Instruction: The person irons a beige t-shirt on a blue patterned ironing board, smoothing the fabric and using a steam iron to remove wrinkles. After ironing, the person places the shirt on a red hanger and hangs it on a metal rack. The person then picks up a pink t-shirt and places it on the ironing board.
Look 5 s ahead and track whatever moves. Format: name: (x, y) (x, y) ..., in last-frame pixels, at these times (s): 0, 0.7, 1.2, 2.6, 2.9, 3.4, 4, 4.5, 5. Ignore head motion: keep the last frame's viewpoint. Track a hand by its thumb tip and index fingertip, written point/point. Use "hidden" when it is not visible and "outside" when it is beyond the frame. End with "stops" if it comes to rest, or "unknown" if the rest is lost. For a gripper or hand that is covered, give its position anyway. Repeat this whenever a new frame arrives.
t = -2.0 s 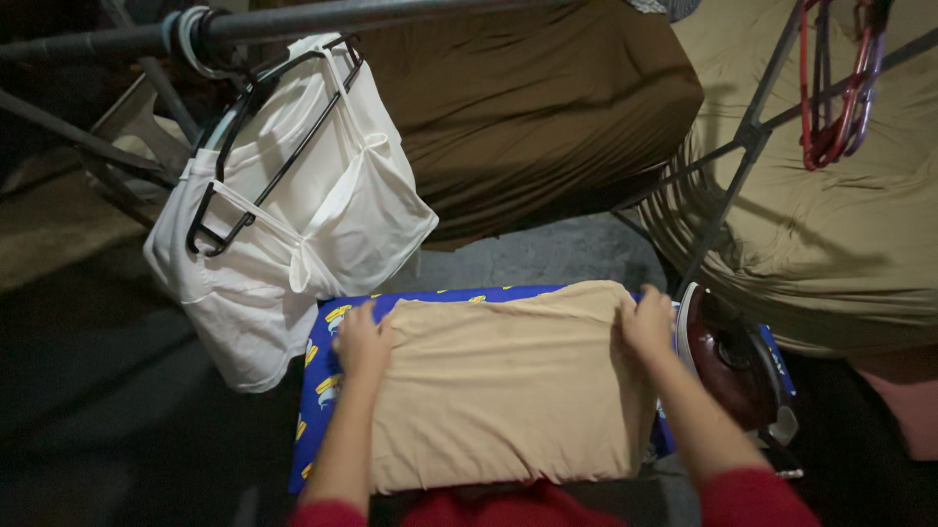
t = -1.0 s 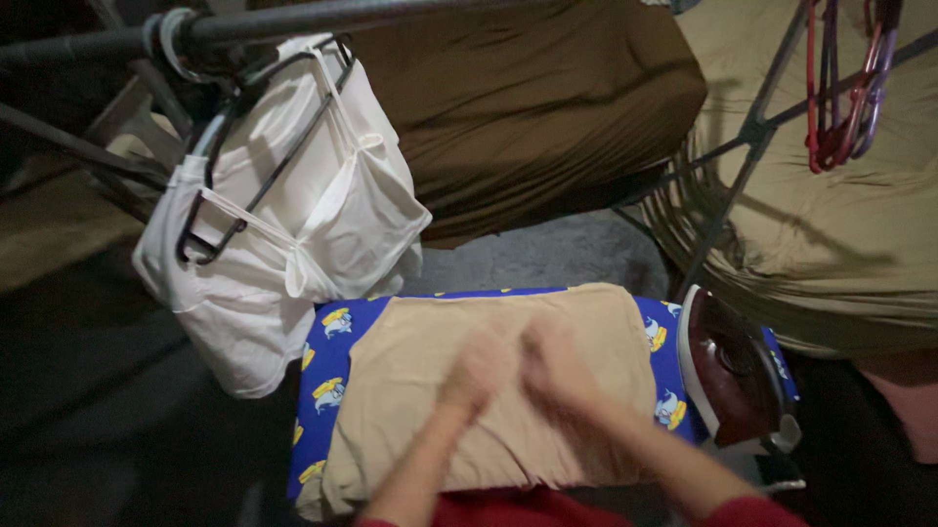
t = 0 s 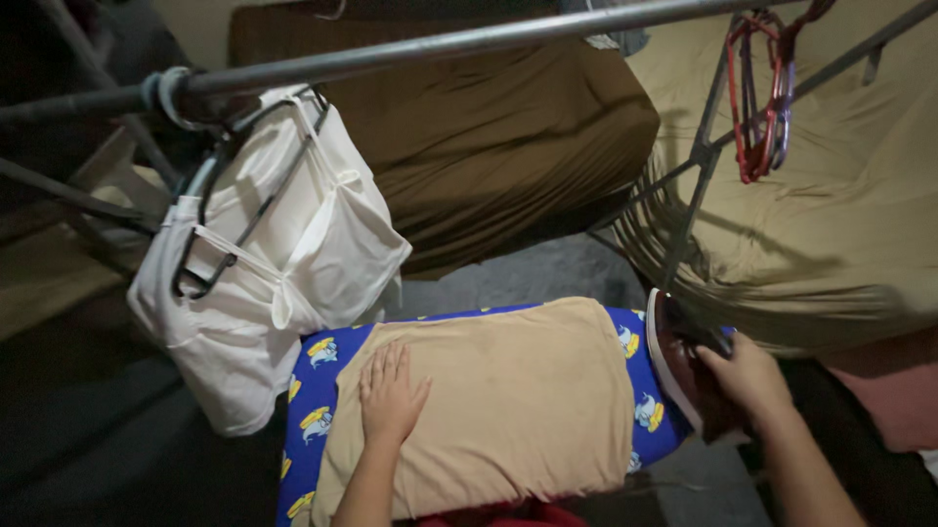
maroon steam iron: (701, 366) (505, 363) (435, 368) (604, 339) (611, 349) (613, 339) (594, 356) (545, 345) (529, 362)
left hand: (428, 380)/(403, 345) (393, 376)/(381, 352) (388, 378)/(368, 348) (500, 387)/(480, 345) (497, 383)/(477, 339) (494, 379)/(467, 338) (491, 389)/(463, 344) (438, 382)/(410, 336) (437, 393)/(396, 326)
right hand: (701, 349)/(724, 338) (500, 358)/(511, 334) (420, 362)/(431, 336) (593, 311)/(622, 308) (601, 325)/(629, 321) (605, 310)/(635, 309) (585, 335)/(602, 322) (530, 329)/(534, 311) (519, 362)/(526, 334)

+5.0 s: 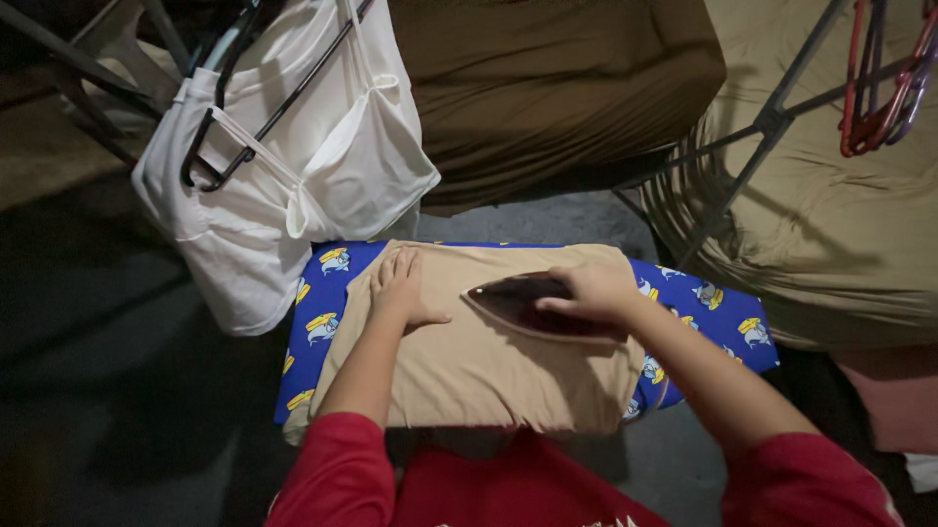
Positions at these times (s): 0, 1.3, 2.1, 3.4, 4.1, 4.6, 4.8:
maroon steam iron: (548, 306) (470, 288) (461, 285) (463, 290) (521, 293) (625, 292) (627, 289)
left hand: (446, 324)/(413, 251) (379, 260)/(381, 268) (329, 275)/(317, 259) (393, 241)/(383, 239) (394, 243)/(383, 244) (389, 240)/(376, 241) (444, 244)/(438, 237)
right hand: (539, 304)/(549, 278) (456, 272)/(477, 259) (443, 267)/(467, 256) (447, 271)/(469, 260) (507, 275)/(525, 270) (624, 258)/(656, 264) (623, 257)/(654, 266)

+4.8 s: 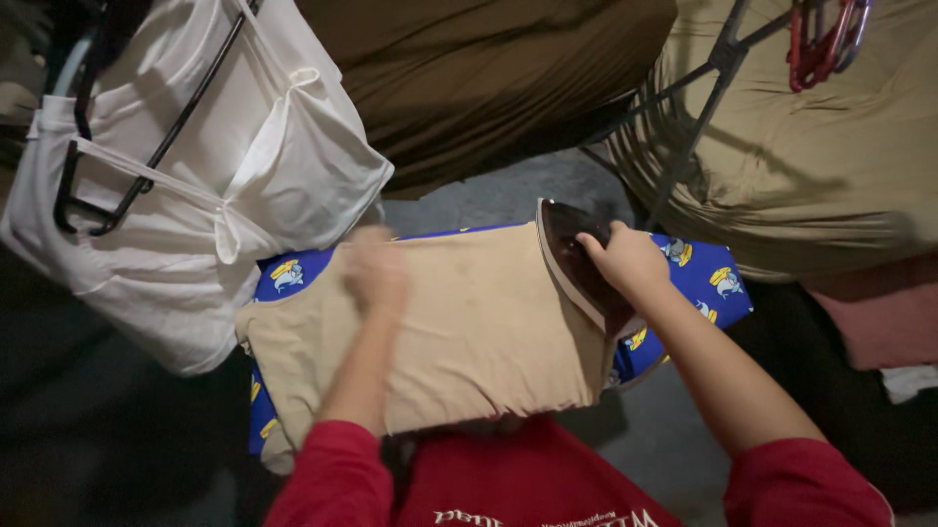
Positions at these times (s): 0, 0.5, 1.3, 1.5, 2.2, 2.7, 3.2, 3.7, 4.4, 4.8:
maroon steam iron: (589, 268) (595, 268) (562, 275) (511, 315) (450, 333) (567, 286) (511, 281) (506, 273) (581, 251) (566, 239)
left hand: (395, 247)/(389, 241) (477, 281)/(445, 241) (341, 303)/(319, 273) (334, 300)/(319, 274) (334, 301)/(317, 274) (360, 290)/(342, 270) (445, 307)/(417, 270) stops
right hand: (580, 236)/(614, 239) (581, 241)/(612, 240) (560, 259)/(576, 238) (504, 308)/(507, 278) (438, 338)/(431, 303) (560, 269)/(590, 259) (495, 267)/(514, 246) (490, 259)/(511, 241) (569, 224)/(600, 221) (554, 207)/(583, 206)

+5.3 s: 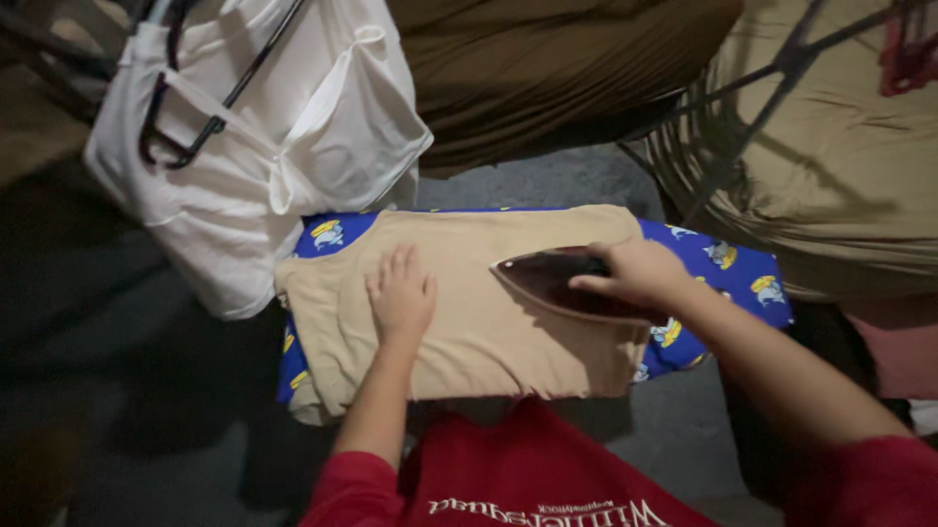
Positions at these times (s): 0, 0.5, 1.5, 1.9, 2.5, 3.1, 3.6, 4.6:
beige shirt: (466, 307) (466, 307) (466, 307) (466, 307) (478, 313) (481, 319) (501, 279) (480, 183)
maroon steam iron: (579, 284) (484, 264) (734, 289) (736, 289) (747, 294) stops
left hand: (428, 279)/(409, 248) (420, 284)/(395, 253) (416, 284)/(390, 252) (415, 282)/(389, 251) (400, 255)/(378, 236) (408, 238)/(399, 238) (347, 161)/(343, 163) outside
right hand: (575, 284)/(581, 256) (475, 246)/(506, 236) (727, 255)/(755, 262) (732, 262)/(756, 271) (636, 241)/(658, 220) (606, 207)/(619, 203) (687, 135)/(695, 127) outside

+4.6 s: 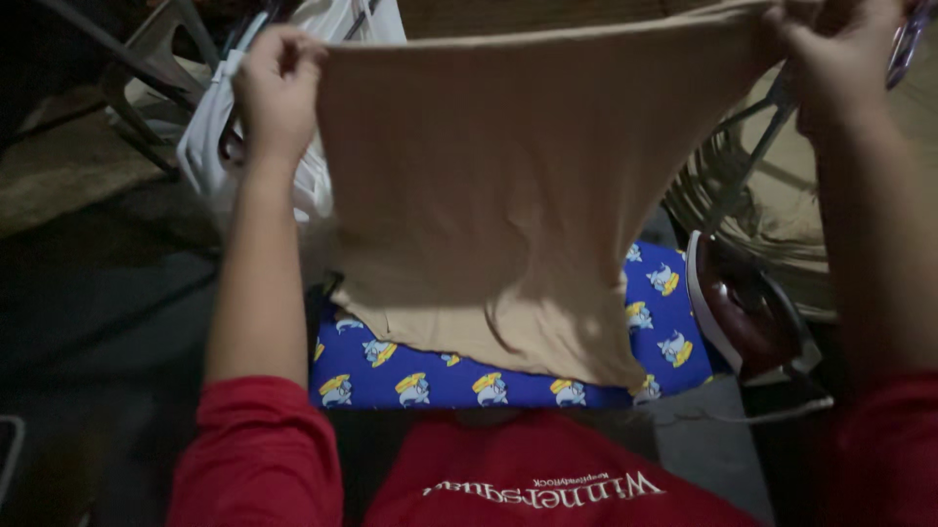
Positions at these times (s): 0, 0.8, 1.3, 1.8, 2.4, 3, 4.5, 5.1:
beige shirt: (498, 198) (502, 296) (536, 298) (556, 264) (604, 264) (588, 263) (585, 266) (579, 265)
red plastic hanger: hidden hidden hidden (870, 28) outside (898, 21) (625, 170) (601, 157)
left hand: (316, 43)/(314, 46) (521, 306)/(519, 284) (382, 269)/(359, 268) (472, 140)/(490, 131) (521, 116)/(526, 111) (477, 194)/(502, 155) (466, 164)/(475, 165) (486, 149)/(489, 115)
right hand: (772, 20)/outside (518, 269)/(503, 263) (472, 242)/(476, 236) (838, 67)/(907, 27) (883, 56)/(920, 28) (905, 60)/(924, 43) (693, 201)/(697, 192) (677, 185)/(680, 170)

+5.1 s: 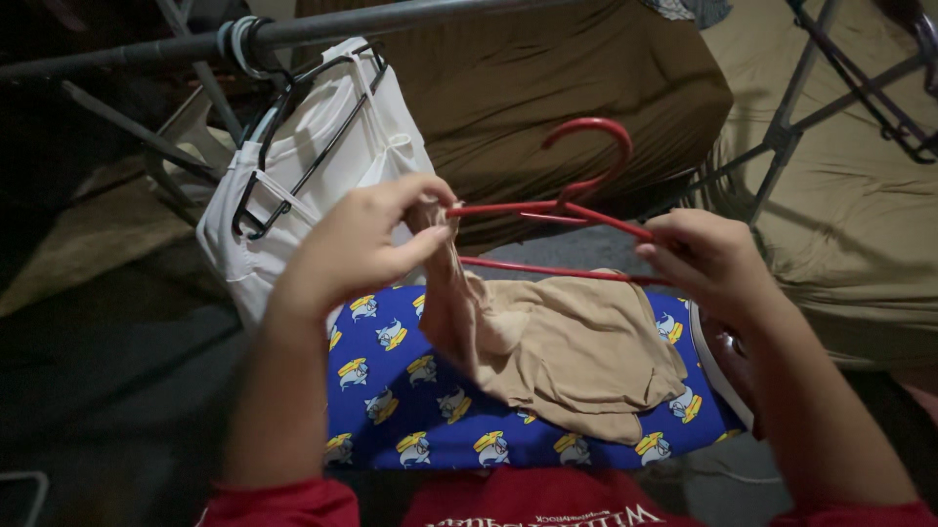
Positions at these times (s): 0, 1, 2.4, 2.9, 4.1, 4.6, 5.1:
beige shirt: (539, 340) (516, 327) (545, 264) (533, 268) (481, 95) (487, 233) (483, 237)
red plastic hanger: (557, 234) (547, 119) (454, 162) (471, 166) hidden (521, 131) (474, 108)
left hand: (442, 231)/(447, 199) (354, 167)/(355, 151) (313, 193)/(311, 184) (358, 194)/(353, 180) (454, 185)/(422, 142) (432, 189)/(415, 162) (460, 131)/(456, 114)
right hand: (644, 252)/(647, 237) (488, 265)/(487, 259) (656, 115)/(632, 128) (622, 84)/(608, 57) outside (623, 162)/(603, 162) (468, 180)/(459, 153)

